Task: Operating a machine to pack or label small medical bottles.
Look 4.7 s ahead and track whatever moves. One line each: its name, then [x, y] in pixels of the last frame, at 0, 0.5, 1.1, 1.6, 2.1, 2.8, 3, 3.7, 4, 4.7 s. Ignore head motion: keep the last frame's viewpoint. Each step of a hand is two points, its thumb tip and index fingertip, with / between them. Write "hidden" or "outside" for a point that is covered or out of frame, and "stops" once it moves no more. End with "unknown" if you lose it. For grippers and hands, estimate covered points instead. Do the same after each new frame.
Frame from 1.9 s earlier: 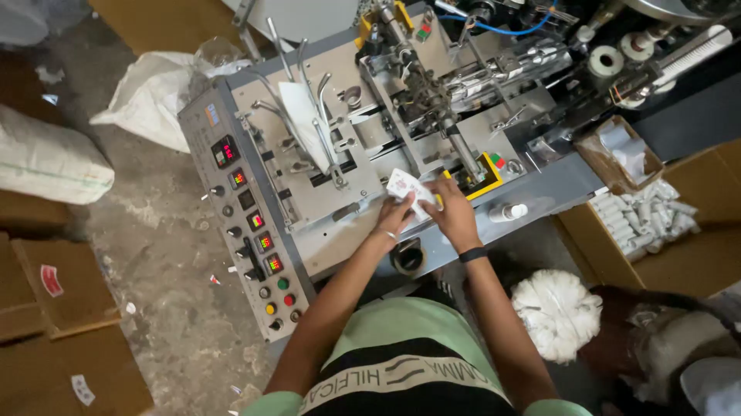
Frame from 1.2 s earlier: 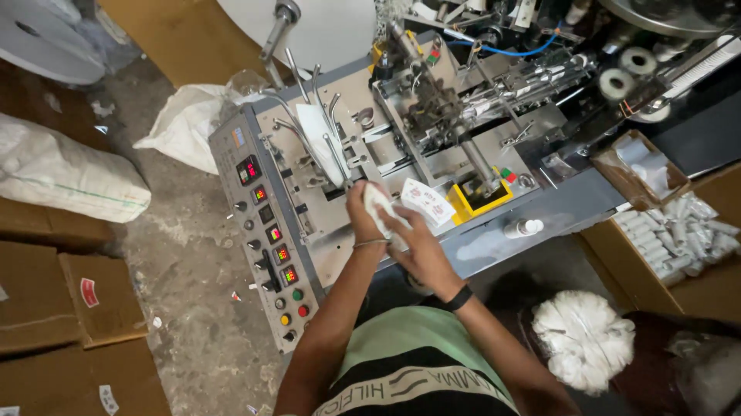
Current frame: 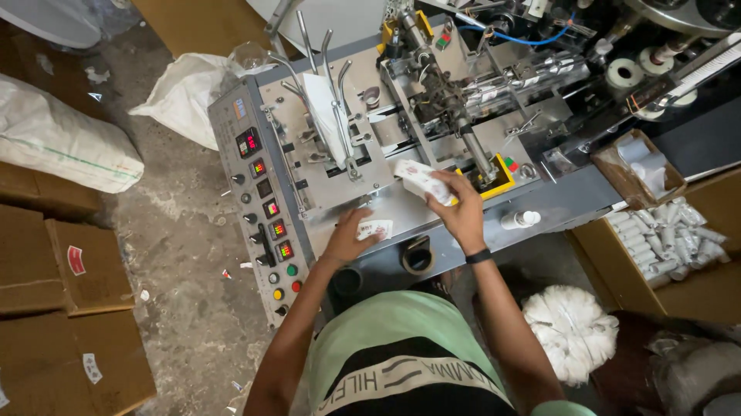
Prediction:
bunch of printed paper cup blanks: [374, 230] [369, 206] [367, 224] [374, 227] [365, 218] [379, 224] [378, 226] [369, 210] [364, 217] [381, 221]
left hand: [377, 238]/[370, 214] [371, 208]/[372, 191] [364, 242]/[363, 223] [378, 227]/[370, 209] [332, 179]/[359, 200] [368, 240]/[372, 225] [365, 240]/[372, 222] [331, 174]/[362, 193] [352, 176]/[366, 213] [374, 238]/[377, 214]
right hand: [427, 198]/[432, 175] [377, 237]/[372, 209] [381, 235]/[372, 217] [430, 195]/[432, 177] [365, 247]/[374, 198] [398, 216]/[397, 198] [430, 204]/[434, 182] [369, 238]/[383, 200] [362, 252]/[374, 236] [437, 192]/[439, 173]

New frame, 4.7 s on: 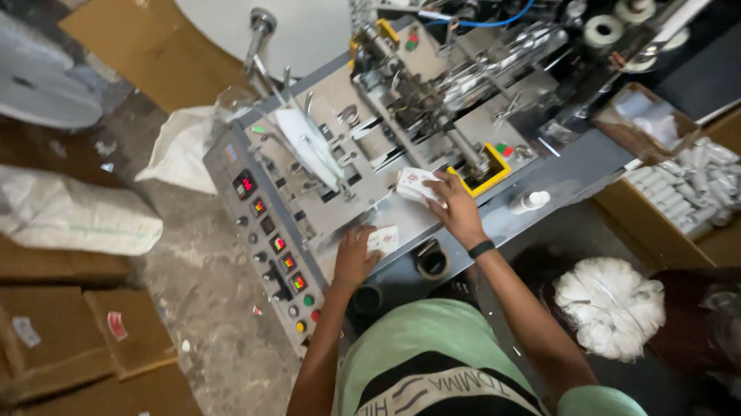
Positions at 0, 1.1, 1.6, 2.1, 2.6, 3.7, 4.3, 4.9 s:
bunch of printed paper cup blanks: [382, 240] [371, 243] [382, 248] [358, 246] [367, 247] [362, 235] [356, 252] [377, 243]
left hand: [378, 258]/[376, 234] [370, 244]/[362, 235] [383, 252]/[375, 233] [316, 222]/[349, 230] [349, 219]/[365, 250] [339, 210]/[357, 211] [325, 223]/[353, 246] [369, 258]/[368, 243]
right hand: [429, 204]/[427, 184] [386, 249]/[376, 223] [424, 214]/[424, 190] [365, 275]/[372, 237] [368, 288]/[382, 276] [373, 265]/[362, 231] [365, 277]/[367, 251] [427, 209]/[426, 186]

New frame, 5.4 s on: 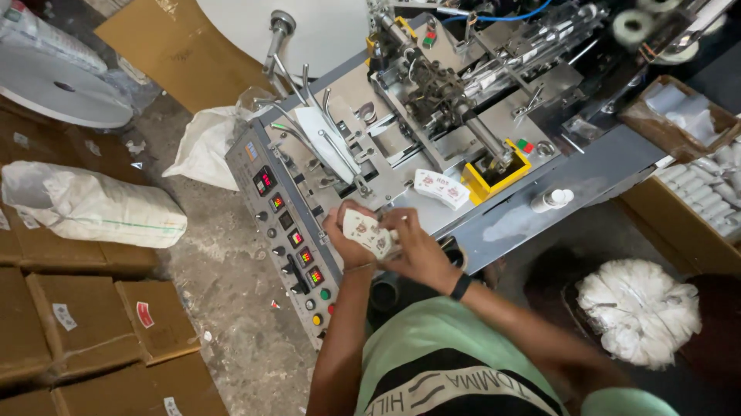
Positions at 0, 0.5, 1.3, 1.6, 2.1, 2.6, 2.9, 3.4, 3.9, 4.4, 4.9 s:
bunch of printed paper cup blanks: [367, 233] [375, 234] [395, 228] [392, 218] [386, 229] [386, 222] [394, 229] [365, 230] [367, 239] [391, 226] [367, 236]
left hand: [328, 211]/[355, 217] [347, 201]/[371, 233] [386, 244]/[384, 225] [391, 209]/[392, 195] [365, 200]/[392, 230] [383, 220]/[378, 215] [384, 244]/[385, 229] [329, 208]/[354, 212] [348, 213]/[368, 228] [382, 241]/[383, 223] [333, 210]/[353, 214]
right hand: [381, 265]/[375, 222] [378, 262]/[392, 247] [449, 202]/[443, 184] [403, 248]/[393, 211] [390, 272]/[401, 260] [403, 230]/[395, 204] [449, 204]/[446, 183] [383, 258]/[377, 219] [379, 267]/[375, 243] [447, 198]/[442, 179] [386, 267]/[369, 231]

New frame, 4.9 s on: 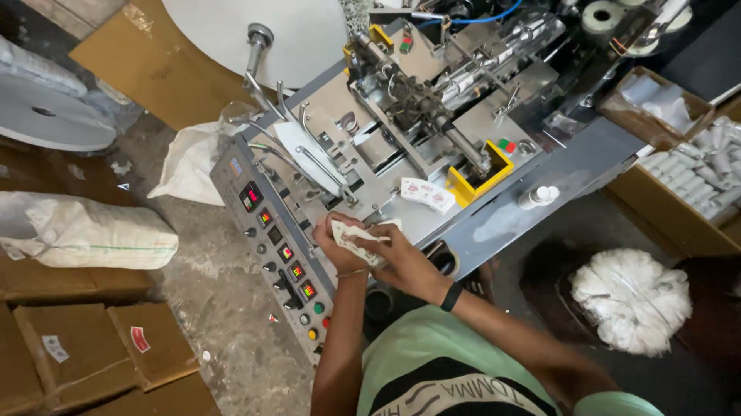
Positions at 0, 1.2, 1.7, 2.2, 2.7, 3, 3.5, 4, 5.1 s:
bunch of printed paper cup blanks: [358, 242] [389, 228] [366, 244] [360, 239] [387, 227] [391, 214] [377, 245] [382, 228] [372, 241]
left hand: [322, 217]/[343, 220] [378, 246]/[379, 226] [320, 217]/[355, 228] [330, 213]/[351, 227] [378, 244]/[378, 227] [385, 220]/[379, 202] [357, 216]/[383, 240] [380, 227]/[369, 217] [345, 212]/[370, 231]
right hand: [378, 272]/[359, 237] [437, 198]/[436, 177] [377, 274]/[379, 227] [372, 257]/[365, 221] [440, 202]/[438, 181] [402, 234]/[395, 204] [382, 278]/[394, 266] [400, 226]/[387, 201] [383, 268]/[389, 251]

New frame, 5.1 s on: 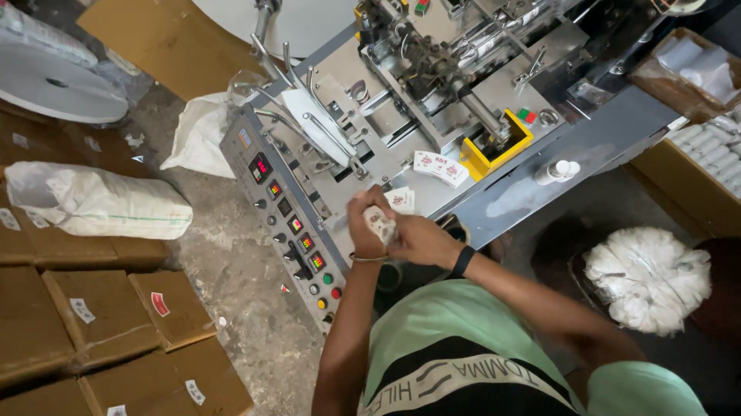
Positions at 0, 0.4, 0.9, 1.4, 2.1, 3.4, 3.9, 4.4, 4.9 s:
bunch of printed paper cup blanks: [380, 224] [368, 214] [399, 208] [369, 221] [387, 204] [370, 224] [396, 206] [389, 205] [375, 223]
left hand: [353, 193]/[378, 214] [321, 196]/[350, 203] [389, 222]/[387, 201] [330, 200]/[359, 204] [380, 200]/[373, 192] [363, 196]/[377, 208] [389, 220]/[387, 203] [386, 195]/[387, 181] [347, 193]/[372, 224]
right hand: [391, 252]/[398, 235] [385, 227]/[383, 197] [453, 185]/[451, 167] [386, 252]/[383, 213] [411, 207]/[393, 181] [381, 260]/[381, 237] [445, 184]/[444, 164] [402, 233]/[391, 196] [381, 258]/[391, 240]

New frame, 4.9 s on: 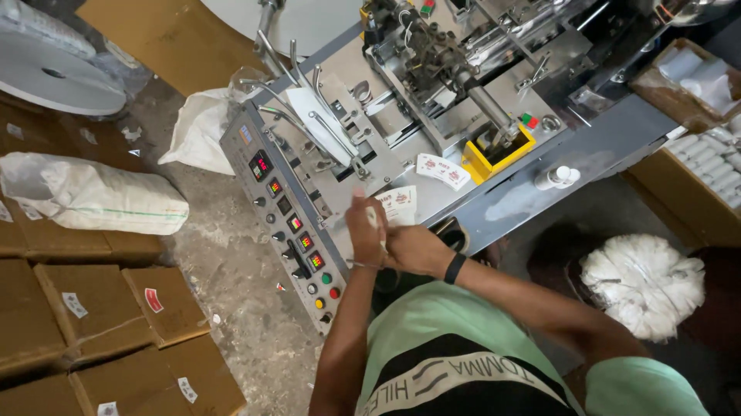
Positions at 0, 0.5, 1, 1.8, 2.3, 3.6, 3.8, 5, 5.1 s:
bunch of printed paper cup blanks: [375, 225] [397, 207] [393, 207] [380, 225] [385, 229] [368, 228] [378, 236] [366, 242] [375, 243]
left hand: [348, 195]/[373, 226] [395, 215]/[387, 201] [391, 218]/[376, 189] [351, 196]/[379, 206] [352, 206]/[389, 214] [326, 208]/[358, 211] [334, 213]/[374, 226] [321, 218]/[354, 240] [345, 221]/[375, 244]
right hand: [381, 260]/[391, 242] [412, 203]/[404, 179] [446, 184]/[447, 166] [382, 257]/[379, 215] [388, 257]/[389, 220] [387, 265]/[359, 225] [384, 258]/[382, 213] [378, 262]/[379, 219] [379, 264]/[381, 224]

